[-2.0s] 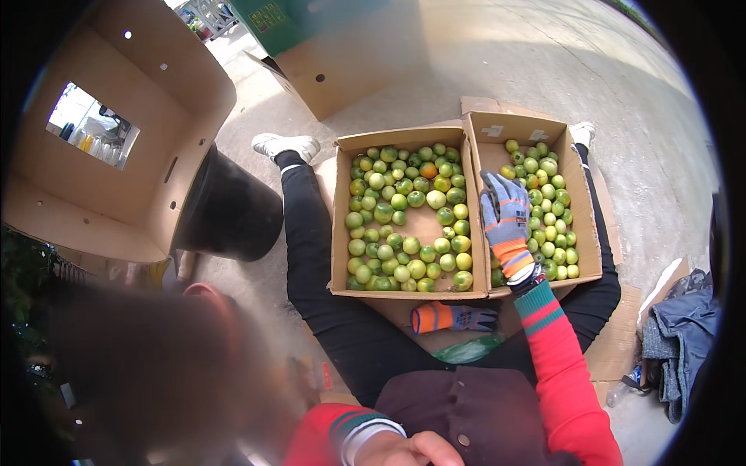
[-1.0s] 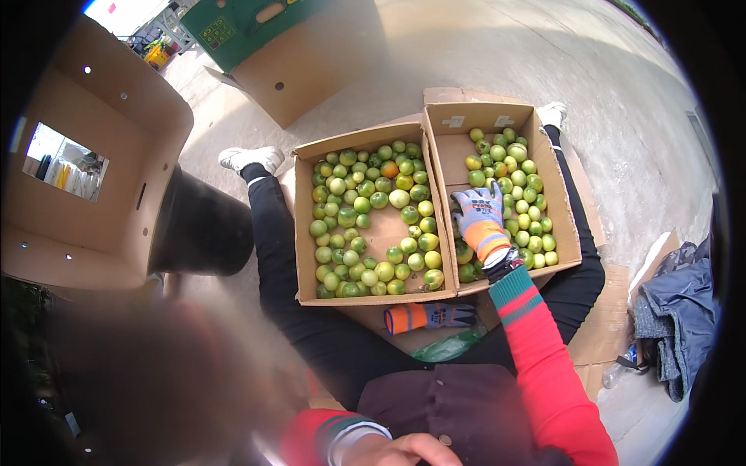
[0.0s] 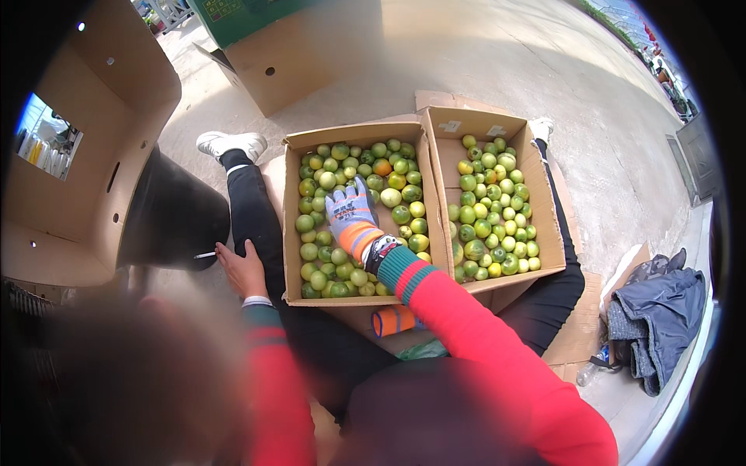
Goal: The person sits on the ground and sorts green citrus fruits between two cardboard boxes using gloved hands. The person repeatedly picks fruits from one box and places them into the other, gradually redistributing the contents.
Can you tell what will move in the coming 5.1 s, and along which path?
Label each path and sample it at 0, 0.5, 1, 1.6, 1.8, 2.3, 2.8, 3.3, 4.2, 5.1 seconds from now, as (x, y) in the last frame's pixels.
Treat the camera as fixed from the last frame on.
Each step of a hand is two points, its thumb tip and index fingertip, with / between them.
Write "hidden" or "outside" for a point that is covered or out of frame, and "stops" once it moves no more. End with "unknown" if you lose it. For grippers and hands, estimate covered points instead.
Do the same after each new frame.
large green citrus fruit: (336, 202) (340, 192) (438, 190) (440, 194) (453, 195) stops
dark green citrus fruit: (411, 193) (411, 193) (411, 193) (411, 193) (411, 193) (411, 193) (411, 193) (406, 193) hidden (453, 194)
right hand: (332, 216)/(332, 199) (341, 206)/(356, 171) (427, 203)/(433, 179) (431, 205)/(446, 176) (438, 198)/(451, 177) (428, 184)/(431, 165) (370, 224)/(369, 219) (375, 217)/(375, 208) (436, 193)/(428, 184) (447, 201)/(450, 186)

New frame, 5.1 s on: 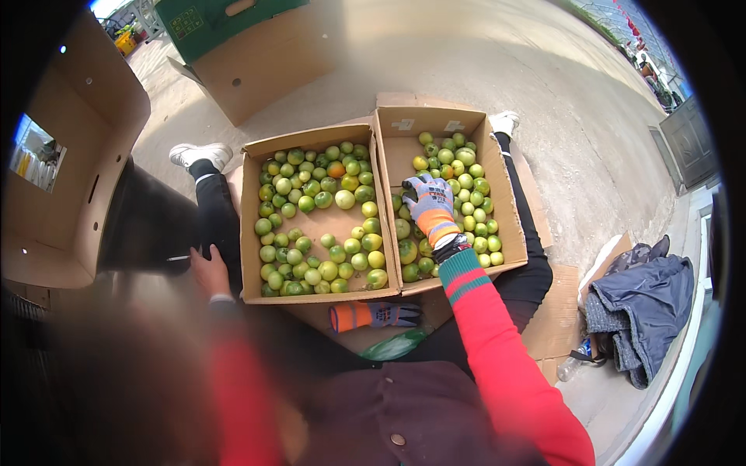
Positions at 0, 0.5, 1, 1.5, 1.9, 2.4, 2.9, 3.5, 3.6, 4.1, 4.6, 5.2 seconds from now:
dark green citrus fruit: (410, 192) (422, 179) (422, 179) (422, 179) (422, 179) (422, 179) hidden hidden hidden hidden hidden hidden
pale yellow-green citrus fruit: (344, 199) (361, 177) (383, 149) (402, 170) stops
green citrus fruit: (323, 199) (323, 199) (323, 199) (323, 199) (323, 199) (357, 188) (388, 180) hidden hidden hidden hidden hidden
dark green citrus fruit: (365, 193) (365, 193) (365, 193) (365, 193) (365, 193) (365, 193) (365, 193) (365, 193) (365, 193) (352, 134) hidden hidden
striped green citrus fruit: hidden hidden hidden hidden hidden hidden hidden hidden hidden (357, 196) (357, 196) (360, 166)
right hand: (405, 199)/(408, 184) (337, 206)/(336, 196) (370, 166)/(394, 136) (398, 179)/(409, 156) (374, 150)/(388, 123) (325, 210)/(327, 181) (388, 190)/(395, 168) (385, 147)/(385, 123) (351, 156)/(346, 135) (349, 146)/(354, 120) (399, 162)/(406, 157) (345, 182)/(353, 173)

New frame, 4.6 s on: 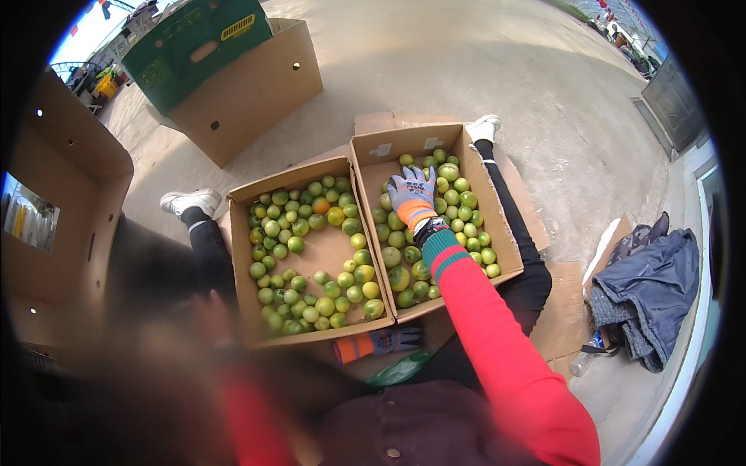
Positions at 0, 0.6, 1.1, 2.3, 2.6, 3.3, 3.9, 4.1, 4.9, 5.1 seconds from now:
orange citrus fruit: (321, 205) (321, 205) (321, 205) (321, 205) (321, 205) (321, 205) (321, 205) (321, 205) (349, 166) (356, 155)
striped green citrus fruit: (351, 226) (348, 198) (345, 167) hidden hidden hidden hidden hidden hidden hidden
right hand: (388, 186)/(395, 180) (337, 214)/(343, 203) (343, 183)/(357, 151) (337, 194)/(334, 180) (353, 239)/(356, 231) (334, 244)/(330, 234) (398, 178)/(401, 158) (404, 170)/(408, 150) (317, 207)/(313, 193) (355, 170)/(368, 143)

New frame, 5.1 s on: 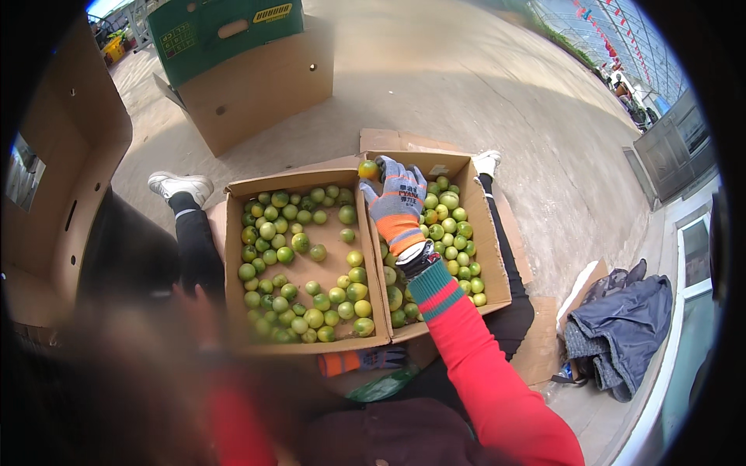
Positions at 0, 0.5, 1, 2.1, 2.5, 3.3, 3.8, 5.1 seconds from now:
orange citrus fruit: (368, 170) hidden hidden hidden hidden (388, 184) stops
pale green citrus fruit: (347, 214) (347, 214) hidden (378, 173) (374, 184) hidden hidden hidden
yellow-green citrus fruit: hidden hidden hidden (351, 200) (351, 200) (351, 187) (351, 179) hidden
right hand: (363, 185)/(381, 160) (385, 190)/(392, 175) (336, 192)/(338, 179) (368, 183)/(386, 163) (374, 192)/(381, 174) (336, 211)/(338, 204) (351, 197)/(363, 163) (380, 202)/(387, 188)

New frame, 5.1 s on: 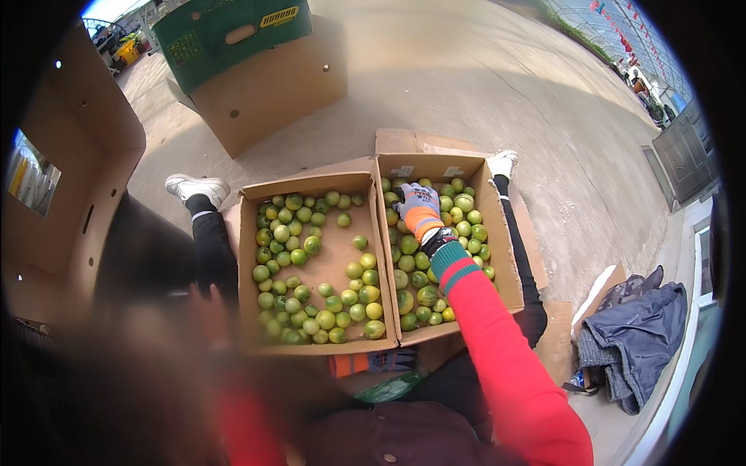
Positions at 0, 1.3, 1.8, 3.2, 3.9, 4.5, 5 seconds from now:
left hand: (212, 287)/(192, 285) (210, 286)/(190, 285) (209, 285)/(191, 284) (207, 287)/(190, 287) (205, 288)/(187, 288) (206, 284)/(184, 282) (203, 341)/(192, 316)
right hand: (393, 204)/(401, 190) (429, 192)/(440, 174) (427, 187)/(435, 178) (433, 172)/(444, 175) (434, 188)/(442, 182) (434, 261)/(439, 249) (431, 272)/(438, 253)

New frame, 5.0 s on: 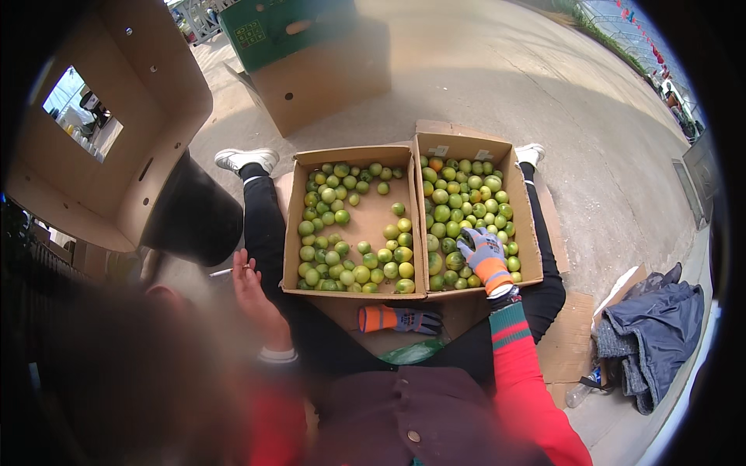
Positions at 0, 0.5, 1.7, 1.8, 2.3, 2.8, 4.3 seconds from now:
light green citrus fruit: (392, 232) hidden hidden hidden (390, 210) hidden hidden
left hand: (245, 271)/(238, 252) outside outside outside outside outside/(206, 463) outside
right hand: (459, 244)/(467, 229) (382, 230)/(375, 217) (376, 253)/(370, 237) (362, 256)/(359, 240) (386, 222)/(390, 200) (382, 234)/(384, 223) (375, 262)/(358, 251)

